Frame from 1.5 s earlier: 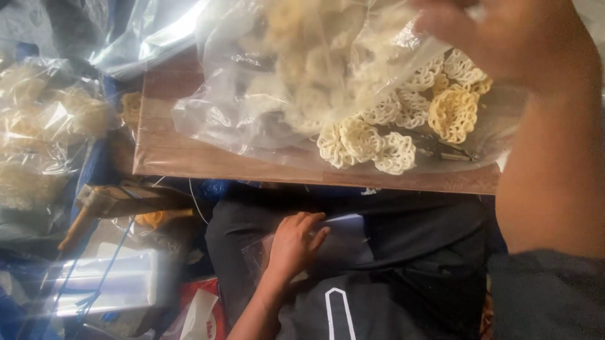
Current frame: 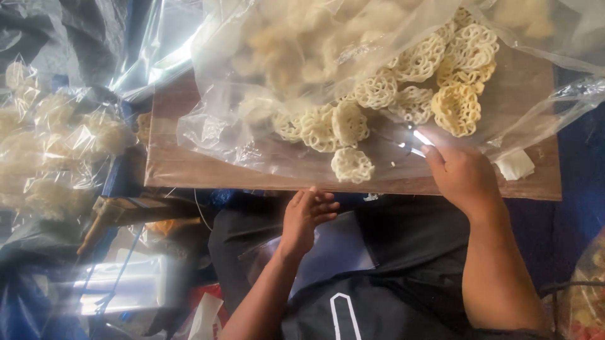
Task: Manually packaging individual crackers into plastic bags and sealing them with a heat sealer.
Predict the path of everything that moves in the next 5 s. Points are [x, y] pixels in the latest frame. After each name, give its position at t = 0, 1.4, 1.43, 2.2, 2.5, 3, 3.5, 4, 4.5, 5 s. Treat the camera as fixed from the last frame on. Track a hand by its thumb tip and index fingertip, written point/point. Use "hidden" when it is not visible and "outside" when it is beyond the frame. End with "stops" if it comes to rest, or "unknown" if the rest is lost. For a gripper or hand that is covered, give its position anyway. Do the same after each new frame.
metal tongs: [416, 140] [369, 72] [371, 73] [409, 181] [415, 180] [423, 172] [439, 156] [453, 137] [464, 152] [426, 175]
large clear sack of crackers: [350, 61] [372, 24] [374, 27] [349, 76] stops
round yellow cracker: [457, 109] [457, 109] [457, 109] [457, 109] [457, 109] [457, 109] [457, 109] [445, 100] [442, 116] [383, 147]
small clear plastic bag: hidden hidden hidden [326, 250] [332, 252] [323, 248] [315, 254] [313, 240] [297, 224] [290, 213]
left hand: [313, 189]/[321, 195] [172, 44]/[143, 14] [170, 42]/[139, 11] [330, 246]/[329, 225] [323, 242]/[323, 227] [325, 243]/[332, 237] [318, 254]/[330, 263] [312, 223]/[313, 222] [295, 202]/[302, 198] [292, 204]/[288, 206]
right hand: [430, 153]/[427, 130] [395, 74]/[391, 65] [395, 74]/[391, 65] [428, 192]/[425, 177] [420, 200]/[430, 176] [427, 191]/[442, 164] [448, 172]/[459, 145] [453, 153]/[470, 133] [479, 177]/[480, 159] [456, 195]/[441, 173]

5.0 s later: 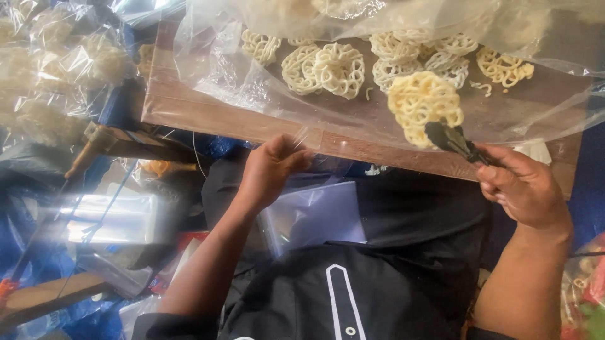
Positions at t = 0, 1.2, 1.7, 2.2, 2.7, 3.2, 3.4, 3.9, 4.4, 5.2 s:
metal tongs: [463, 146] [418, 216] [438, 182] [533, 97] [529, 137] [430, 165] [417, 169] [405, 201] [410, 213] [399, 219]
round yellow cracker: [424, 108] [362, 208] [339, 201] [313, 203] [327, 169] [326, 168] [316, 173] [317, 197] [331, 212] [339, 226]
broken yellow cracker: [505, 66] [505, 66] [505, 66] [505, 66] [504, 103] [379, 139] [367, 143] [348, 181] [360, 196] [354, 207]
small clear plastic bag: [307, 165] [329, 204] [339, 199] [307, 205] [321, 174] [338, 168] [332, 171] [335, 195] [344, 208] [340, 219]
left hand: [311, 157]/[306, 158] [326, 213]/[324, 191] [319, 196]/[332, 183] [293, 225]/[308, 191] [315, 202]/[317, 165] [314, 196]/[315, 165] [315, 201]/[311, 167] [326, 216]/[322, 182] [330, 226]/[333, 187] [320, 204]/[324, 195]
right hand: [486, 174]/[473, 150] [463, 226]/[437, 206] [477, 201]/[449, 171] [545, 110]/[538, 112] [539, 165]/[535, 159] [447, 196]/[453, 166] [436, 199]/[445, 167] [433, 233]/[431, 197] [445, 241]/[436, 209] [427, 245]/[415, 213]

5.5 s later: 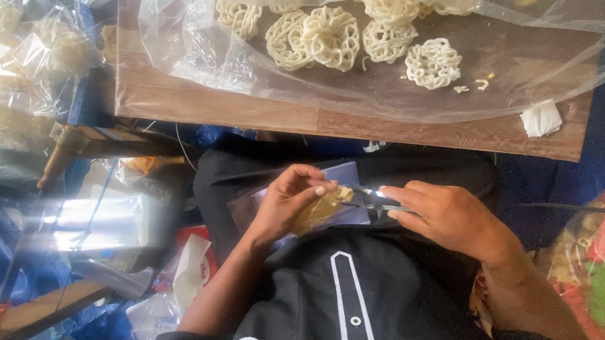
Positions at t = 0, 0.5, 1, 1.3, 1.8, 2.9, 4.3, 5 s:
metal tongs: [372, 200] [359, 184] [368, 186] [466, 86] [457, 80] stops
round yellow cracker: [315, 213] [304, 199] [312, 212] [281, 216] [258, 214] [121, 262] [119, 254] [109, 256]
broken yellow cracker: [338, 195] [322, 180] [312, 194] [270, 185] [231, 196] [94, 261] [91, 243] [84, 244]
small clear plastic bag: [322, 206] [315, 190] [318, 200] [273, 191] [252, 199] [112, 257] [106, 246] [95, 248]
left hand: [322, 191]/[322, 178] [308, 223]/[301, 163] [303, 232]/[315, 185] [261, 205]/[276, 161] [232, 196]/[240, 169] [66, 288]/[67, 286] [56, 283]/[55, 286] [42, 286]/[42, 291]
right hand: [399, 216]/[385, 189] [382, 199]/[374, 175] [403, 209]/[391, 170] [474, 110]/[490, 90] [248, 183]/[249, 173] [88, 217]/[107, 206] [61, 203]/[82, 190] [58, 204]/[82, 191]

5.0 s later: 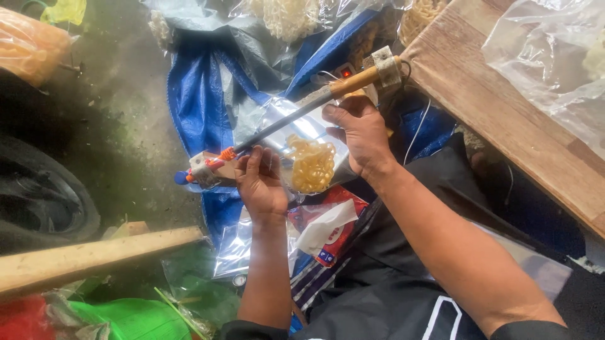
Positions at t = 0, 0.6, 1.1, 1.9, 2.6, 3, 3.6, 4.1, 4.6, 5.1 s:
round yellow cracker: [312, 171] [357, 192] hidden hidden hidden hidden hidden hidden hidden hidden
broken yellow cracker: [307, 147] [352, 170] hidden hidden hidden hidden hidden hidden hidden hidden
small clear plastic bag: [308, 156] [357, 179] hidden hidden hidden hidden hidden hidden hidden hidden
small clear plastic bag: hidden hidden hidden [548, 287] [544, 292] [529, 277] [550, 291] [587, 307] [542, 278] [581, 279]
left hand: [252, 153]/[246, 155] [334, 214]/[310, 153] [423, 142]/[447, 104] [546, 257]/[548, 251] [555, 276]/[543, 274] [537, 268]/[560, 254] [548, 280]/[546, 273] [584, 282]/[578, 274] [534, 250]/[557, 228] [568, 262]/[549, 263]
right hand: [323, 103]/[340, 104] [400, 127]/[410, 124] outside outside outside outside outside outside outside outside

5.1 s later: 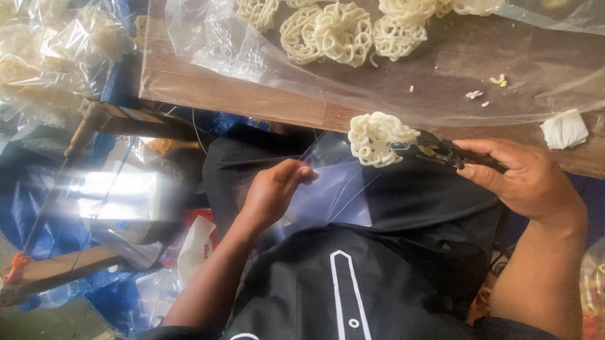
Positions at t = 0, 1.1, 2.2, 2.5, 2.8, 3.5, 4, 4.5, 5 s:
metal tongs: [439, 150] [373, 188] [457, 87] [400, 139] [403, 154] [365, 203] [362, 201] [461, 97] [461, 97]
round white cracker: [380, 139] [335, 185] [305, 161] [321, 178] [319, 189] [308, 231] [313, 232] [295, 210] [240, 205]
round white cracker: [399, 37] [399, 37] [409, 69] [336, 133] [344, 150] [315, 211] [305, 214] [271, 180] [195, 189]
small clear plastic bag: [329, 175] [329, 182] [309, 168] [322, 182] [320, 186] [318, 212] [320, 212] [287, 183] [217, 189]
left hand: [308, 171]/[311, 177] [322, 194]/[329, 173] [292, 182]/[299, 146] [305, 193]/[314, 151] [306, 195]/[313, 155] [295, 235]/[304, 196] [304, 235]/[316, 196] [254, 180]/[274, 161] [171, 179]/[177, 172]
right hand: [465, 177]/[462, 144] [413, 202]/[395, 175] [478, 114]/[475, 103] [429, 162]/[423, 133] [433, 178]/[424, 150] [396, 212]/[381, 196] [391, 217]/[376, 186] [363, 150]/[372, 120] [207, 151]/[209, 148]

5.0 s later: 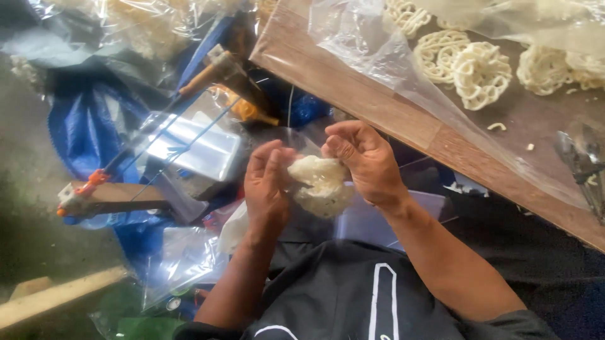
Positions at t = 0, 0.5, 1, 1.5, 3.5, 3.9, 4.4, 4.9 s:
round white cracker: [323, 198] [257, 191] [219, 180] [224, 191] hidden hidden hidden hidden
round white cracker: [318, 171] [248, 167] [214, 169] [208, 172] hidden hidden hidden hidden
small clear plastic bag: [319, 177] [249, 175] [205, 169] [207, 171] hidden hidden hidden hidden
small clear plastic bag: hidden hidden hidden hidden [404, 197] [419, 200] [448, 224] [452, 224]
left hand: [278, 151]/[281, 146] [191, 176]/[194, 176] [181, 196]/[175, 189] [156, 187]/[150, 185] [326, 134]/[328, 108] [404, 191]/[411, 174] [419, 232]/[418, 219] [412, 201]/[409, 209]
right hand: [329, 137]/[327, 134] [254, 127]/[267, 124] [224, 141]/[214, 137] [201, 122]/[217, 118] unknown

